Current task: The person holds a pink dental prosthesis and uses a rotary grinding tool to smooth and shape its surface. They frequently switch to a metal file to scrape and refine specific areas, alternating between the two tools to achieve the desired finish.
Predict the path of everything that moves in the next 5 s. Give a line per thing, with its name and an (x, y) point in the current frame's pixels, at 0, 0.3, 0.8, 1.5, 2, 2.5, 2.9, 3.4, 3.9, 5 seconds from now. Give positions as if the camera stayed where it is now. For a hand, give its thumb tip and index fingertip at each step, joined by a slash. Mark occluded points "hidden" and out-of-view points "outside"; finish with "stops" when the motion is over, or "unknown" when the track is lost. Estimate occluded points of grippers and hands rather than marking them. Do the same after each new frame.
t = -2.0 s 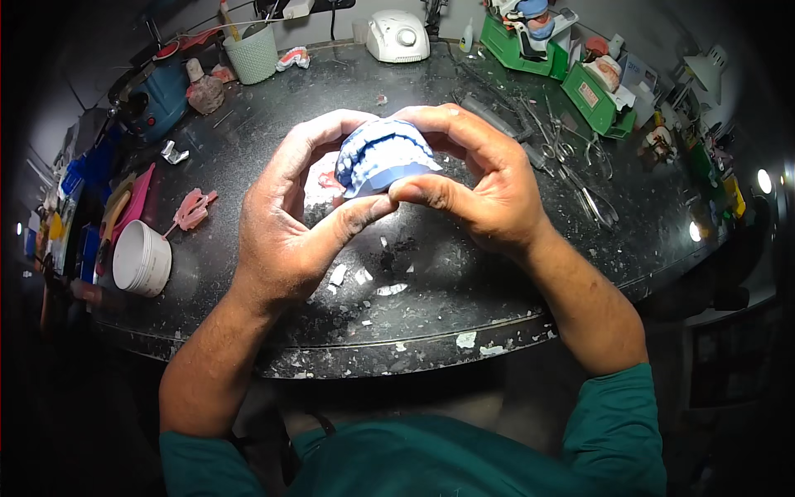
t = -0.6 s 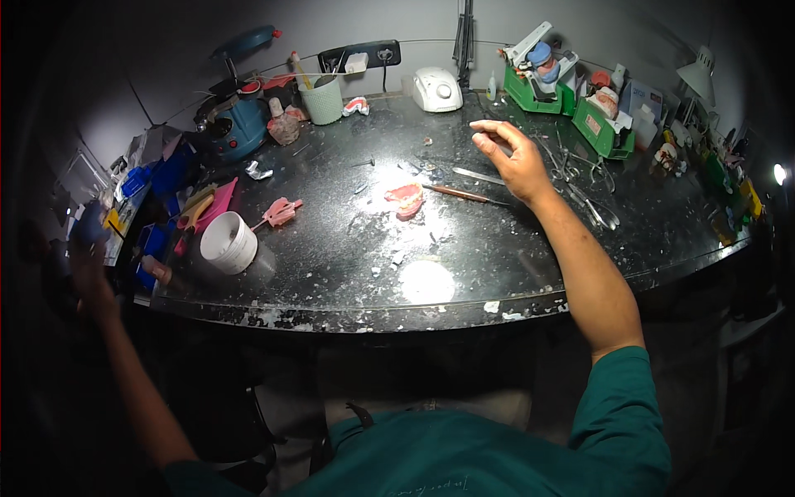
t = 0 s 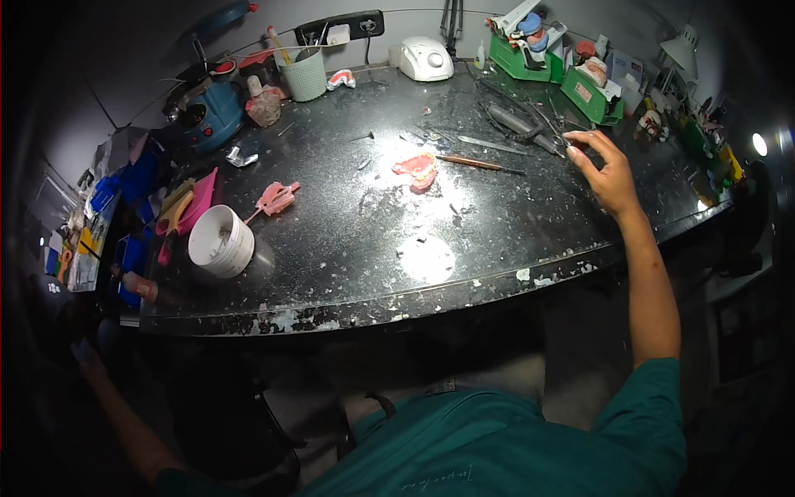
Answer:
pink dental prosthesis: (417, 170) (417, 170) (417, 170) (417, 170) (421, 170) (387, 130) (389, 129) (386, 144) stops
wooden-handled wax knife: (472, 163) (472, 163) (472, 163) (472, 163) (472, 163) (472, 163) (472, 163) (472, 163) (472, 163) (498, 78)
left hand: (77, 342)/(69, 333) (71, 328)/(72, 317) (77, 328)/(86, 313) (57, 342)/(55, 337) (428, 160)/(416, 111) (364, 109)/(398, 116) (363, 113)/(400, 117) (362, 120)/(396, 124) (359, 115)/(395, 128) (362, 115)/(401, 123)
right hand: (574, 152)/(570, 139) (603, 174)/(601, 166) (587, 177)/(584, 167) (515, 161)/(508, 144) (438, 172)/(426, 158) (461, 120)/(451, 104) (468, 130)/(466, 123) (478, 141)/(485, 135) (496, 139)/(501, 135) (505, 71)/(486, 72)

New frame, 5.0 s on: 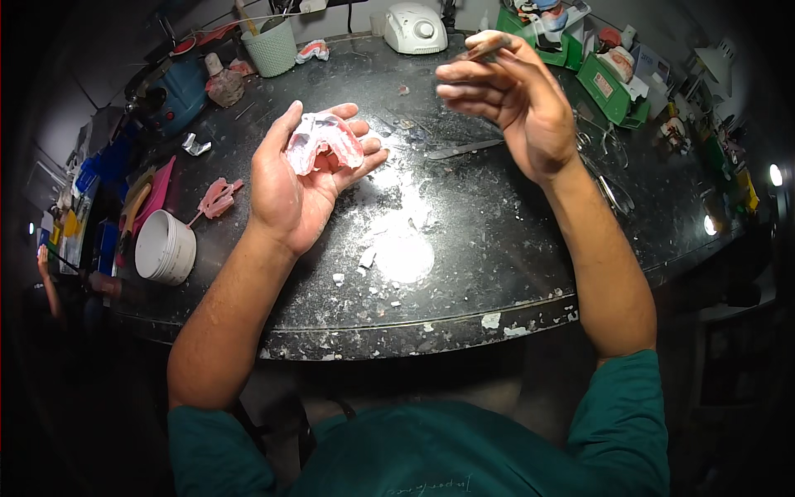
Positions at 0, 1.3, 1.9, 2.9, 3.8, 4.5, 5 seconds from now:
pink dental prosthesis: (323, 142) (335, 157) (341, 164) (321, 145) (327, 142) (310, 131) (329, 145)
wooden-handled wax knife: (478, 52) (390, 149) (383, 160) (391, 140) (432, 107) (370, 138) (377, 143)
left hand: (297, 105)/(350, 111) (321, 121)/(358, 139) (323, 129)/(358, 145) (299, 111)/(339, 120) (309, 98)/(353, 103) (269, 96)/(321, 97) (302, 113)/(339, 116)
right hand: (493, 44)/(468, 44) (408, 165)/(405, 146) (413, 186)/(408, 161) (407, 157)/(409, 142) (432, 103)/(422, 84) (405, 168)/(372, 129) (411, 181)/(386, 138)

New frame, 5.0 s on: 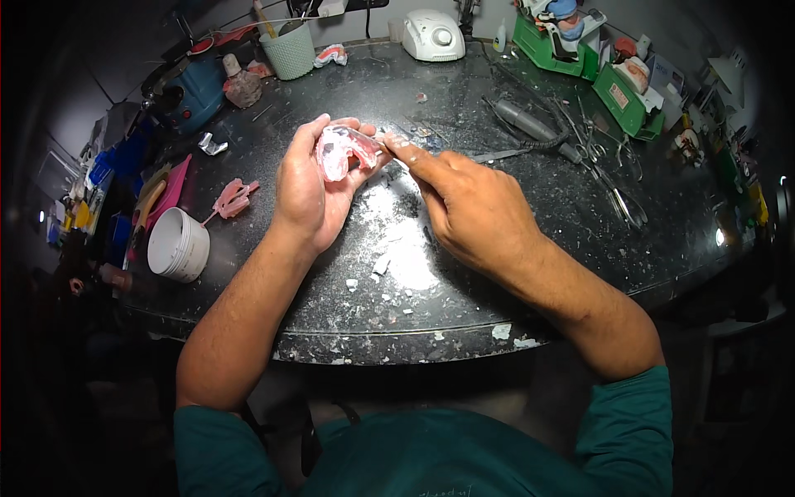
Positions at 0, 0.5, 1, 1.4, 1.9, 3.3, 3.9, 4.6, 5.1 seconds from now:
pink dental prosthesis: (347, 149) (355, 166) (360, 167) (325, 144) (328, 141) (370, 163) (378, 153) stops
wooden-handled wax knife: (395, 149) (389, 162) (394, 162) (429, 159) (418, 192) stops
gray rotary grinding handpiece: (529, 124) (529, 124) (529, 124) (529, 124) (529, 124) (477, 197) (485, 194) stops
left hand: (320, 116)/(357, 121) (331, 128)/(364, 134) (334, 135)/(365, 139) (300, 106)/(335, 114) (315, 99)/(357, 138) (359, 106)/(384, 141) (359, 104)/(390, 136) stops
right hand: (428, 188)/(404, 144) (437, 203)/(403, 155) (427, 192)/(410, 159) (428, 171)/(421, 157) (587, 161)/(606, 157) (407, 187)/(408, 164) (424, 183)/(423, 162) stops

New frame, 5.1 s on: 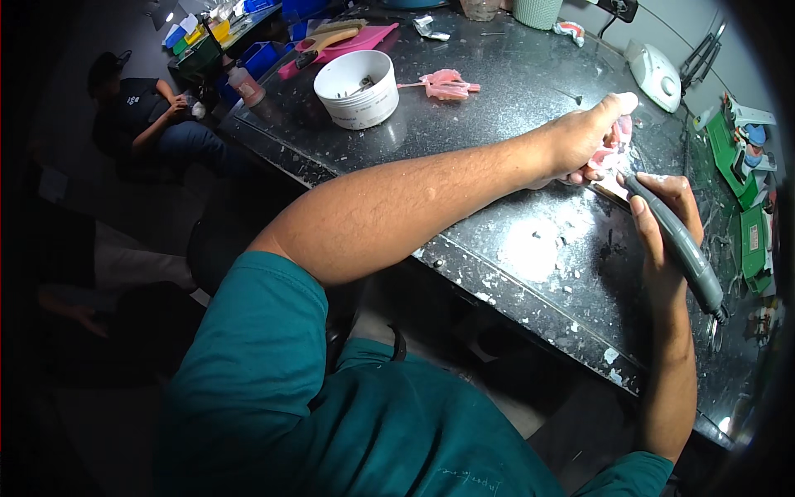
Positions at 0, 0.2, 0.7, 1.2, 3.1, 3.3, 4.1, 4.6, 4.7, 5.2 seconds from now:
pink dental prosthesis: (611, 147) (611, 146) (620, 154) (640, 174) (680, 155) (692, 171) hidden hidden hidden (674, 155)
gray rotary grinding handpiece: (679, 242) (681, 242) (692, 245) (687, 239) (685, 202) (696, 220) hidden hidden hidden (703, 224)
left hand: (629, 98)/(621, 143) (627, 97)/(622, 142) (642, 107)/(630, 153) (663, 138)/(670, 169) unknown
right hand: (638, 202)/(643, 181) (640, 201)/(646, 181) (659, 183)/(673, 160) (633, 201)/(672, 169) (661, 162)/(682, 157) (672, 173)/(691, 165) (690, 162)/(686, 152) (669, 179)/(677, 165) (664, 171)/(669, 157) (667, 176)/(686, 158)

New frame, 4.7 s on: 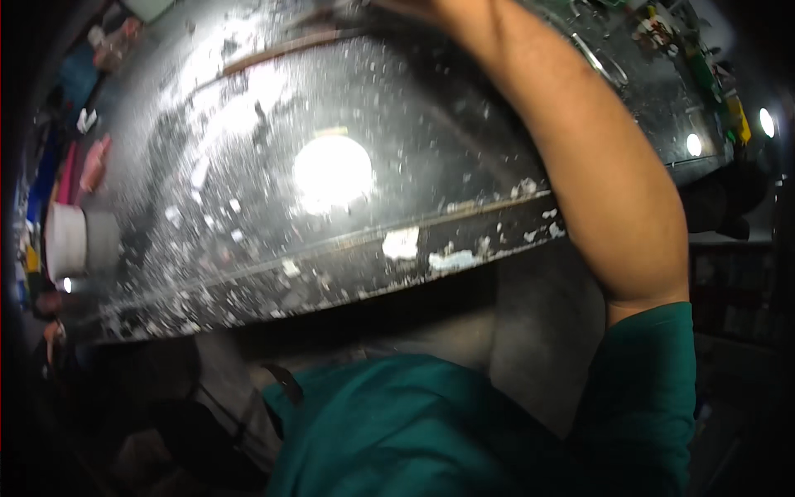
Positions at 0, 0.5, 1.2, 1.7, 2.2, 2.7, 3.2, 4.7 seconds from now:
pink dental prosthesis: hidden outside outside outside (217, 1) (209, 6) outside (205, 14)
right hand: outside outside outside (286, 20)/outside outside outside outside outside

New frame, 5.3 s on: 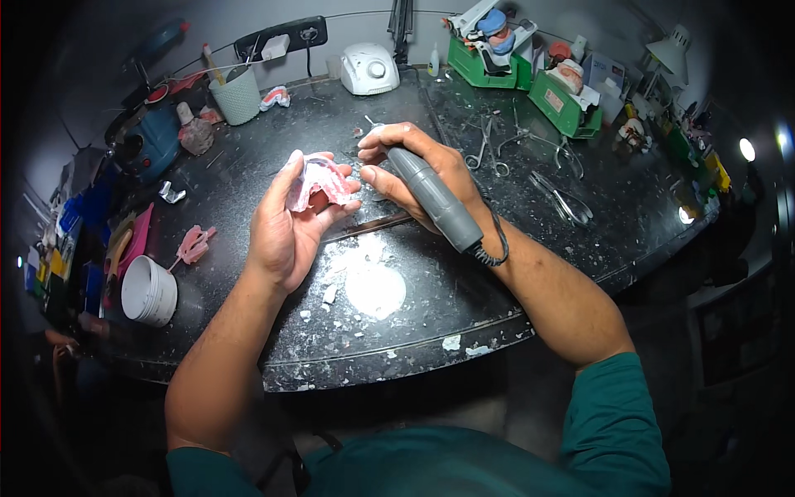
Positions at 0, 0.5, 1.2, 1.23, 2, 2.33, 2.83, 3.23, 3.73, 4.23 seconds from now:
pink dental prosthesis: (319, 181) (317, 183) (324, 173) (324, 173) (308, 168) (305, 172) (306, 177) (289, 172) (293, 180) (285, 172)
gray rotary grinding handpiece: (434, 196) (446, 184) (447, 163) (449, 162) (448, 159) (447, 164) (444, 168) (439, 179) (449, 161) (445, 163)
left hand: (289, 155)/(331, 156) (287, 164)/(334, 158) (294, 151)/(333, 155) (295, 149)/(334, 155) (282, 146)/(320, 155) (279, 147)/(318, 158) (280, 147)/(318, 157) (269, 147)/(301, 144) (277, 151)/(298, 155) (257, 148)/(297, 148)
right hand: (365, 178)/(367, 143) (379, 166)/(375, 131) (384, 155)/(387, 128) (389, 151)/(392, 126) (396, 148)/(400, 126) (394, 150)/(397, 128) (390, 155)/(392, 133) (381, 172)/(383, 145) (392, 152)/(394, 131) (391, 155)/(390, 132)

